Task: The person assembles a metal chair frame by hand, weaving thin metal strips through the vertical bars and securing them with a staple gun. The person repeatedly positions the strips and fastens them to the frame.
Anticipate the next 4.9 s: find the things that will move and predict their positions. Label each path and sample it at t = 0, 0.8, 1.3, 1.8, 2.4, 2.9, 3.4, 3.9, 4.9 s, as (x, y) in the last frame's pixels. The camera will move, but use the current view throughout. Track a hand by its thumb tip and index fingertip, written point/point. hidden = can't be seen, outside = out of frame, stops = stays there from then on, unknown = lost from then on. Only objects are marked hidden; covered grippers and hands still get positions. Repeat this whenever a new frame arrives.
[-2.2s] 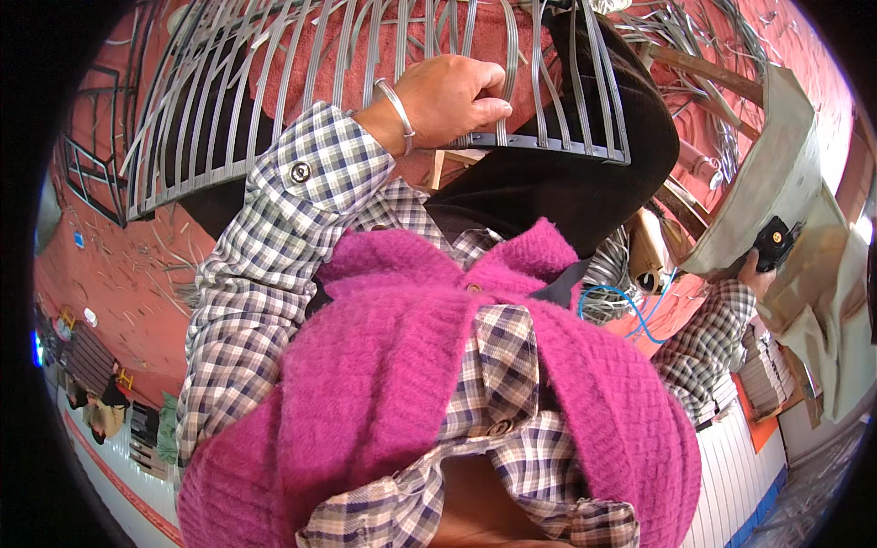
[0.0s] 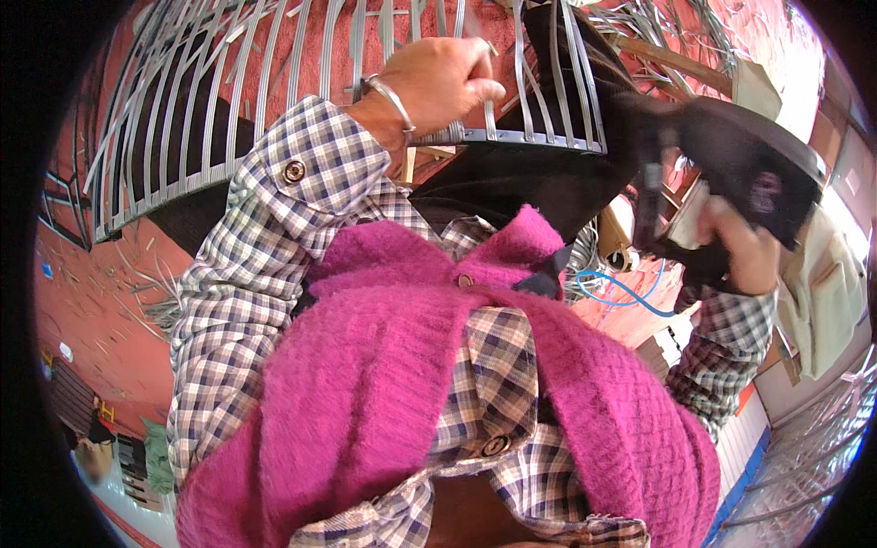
black pneumatic staple gun: (733, 171) (727, 215) stops
metal chair frame with gray slats: (336, 75) (371, 36) (355, 58) (350, 68) (350, 68) (350, 68) (350, 68) (350, 68) (359, 67)
thin gray weaving strip: (485, 62) (453, 36) (446, 42) (447, 40) stops
thin gray weaving strip: hidden hidden hidden hidden (661, 78) (555, 53) (490, 38) (499, 45) (488, 54)
left hand: (498, 91)/(474, 80) (471, 119)/(462, 88) (475, 138)/(461, 108) (500, 39)/(515, 64) unknown
right hand: (702, 213)/(698, 205) (540, 101)/(539, 101) (508, 70)/(489, 79) (493, 86)/(500, 84) (731, 157)/(726, 153) outside (507, 6)/(493, 9) (512, 101)/(480, 115) (737, 236)/(749, 239)

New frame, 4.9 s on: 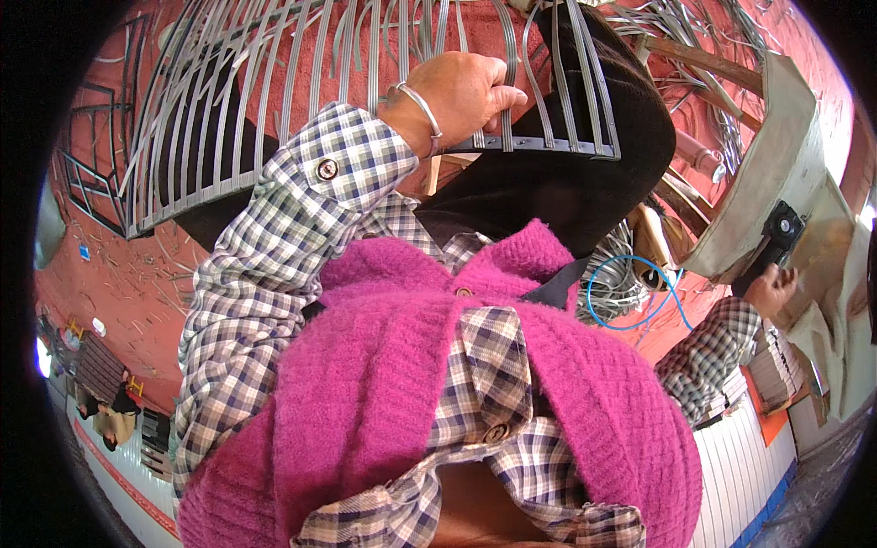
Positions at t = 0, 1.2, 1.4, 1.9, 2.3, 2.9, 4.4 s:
black pneumatic staple gun: (774, 240) (678, 173) (664, 165) (636, 143) (776, 188) (777, 215) (795, 255)
metal chair frame with gray slats: (359, 75) (349, 85) (348, 88) (356, 93) (352, 74) (354, 64) (349, 57)
thin gray weaving strip: (511, 58) (538, 62) (540, 64) (542, 71) (518, 53) (465, 47) (461, 19)
left hand: (521, 94)/(489, 104) (541, 101)/(500, 99) (544, 103)/(502, 101) (540, 107)/(504, 104) (530, 78)/(495, 74) (493, 153)/(485, 119) (369, 60)/(370, 57)
right hand: (776, 263)/(788, 265) (656, 230)/(657, 209) (655, 232)/(653, 212) (646, 208)/(639, 192) (756, 219)/(754, 218) (781, 212)/(799, 207) (603, 141)/(593, 115)

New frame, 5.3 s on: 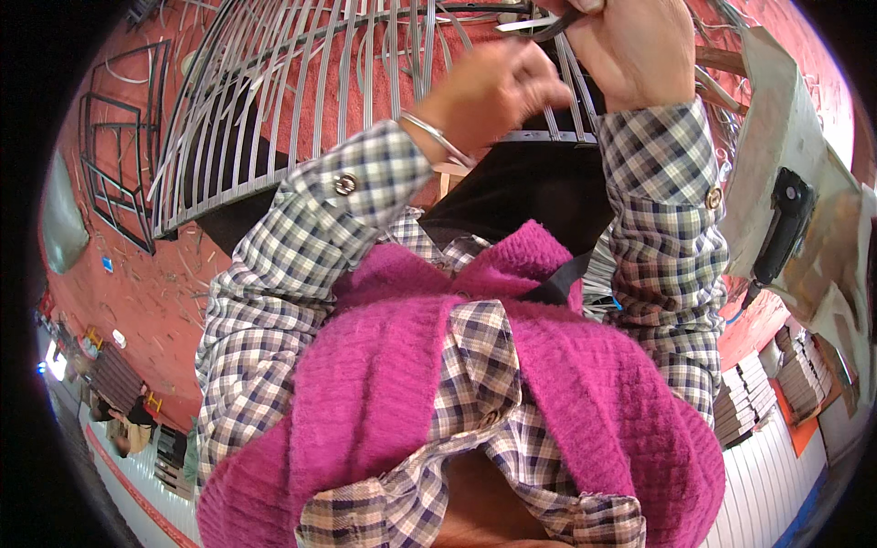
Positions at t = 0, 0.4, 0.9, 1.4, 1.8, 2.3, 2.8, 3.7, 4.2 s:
black pneumatic staple gun: (784, 225) (784, 225) (784, 225) (784, 225) (784, 225) (794, 215) (753, 166) (533, 126) (811, 221)
metal chair frame with gray slats: (367, 82) (367, 82) (367, 82) (367, 82) (368, 91) (366, 94) (351, 102) (353, 124) (367, 104)
thin gray weaving strip: (551, 27) (535, 82) (550, 74) (511, 70) (517, 73) (523, 77) (527, 76) (550, 93) (527, 87)
left hand: (567, 93)/(562, 77) (553, 40)/(556, 50) outside (520, 120)/(509, 123) (527, 122)/(503, 127) (530, 129)/(499, 131) (534, 132)/(506, 126) (546, 152)/(529, 146) (542, 143)/(508, 143)
right hand: outside outside (599, 149)/(581, 157) (532, 73)/(524, 60) (777, 204)/(778, 190) (788, 227)/(807, 236) (800, 237)/(789, 231) (635, 216)/(631, 203) (813, 238)/(807, 240)

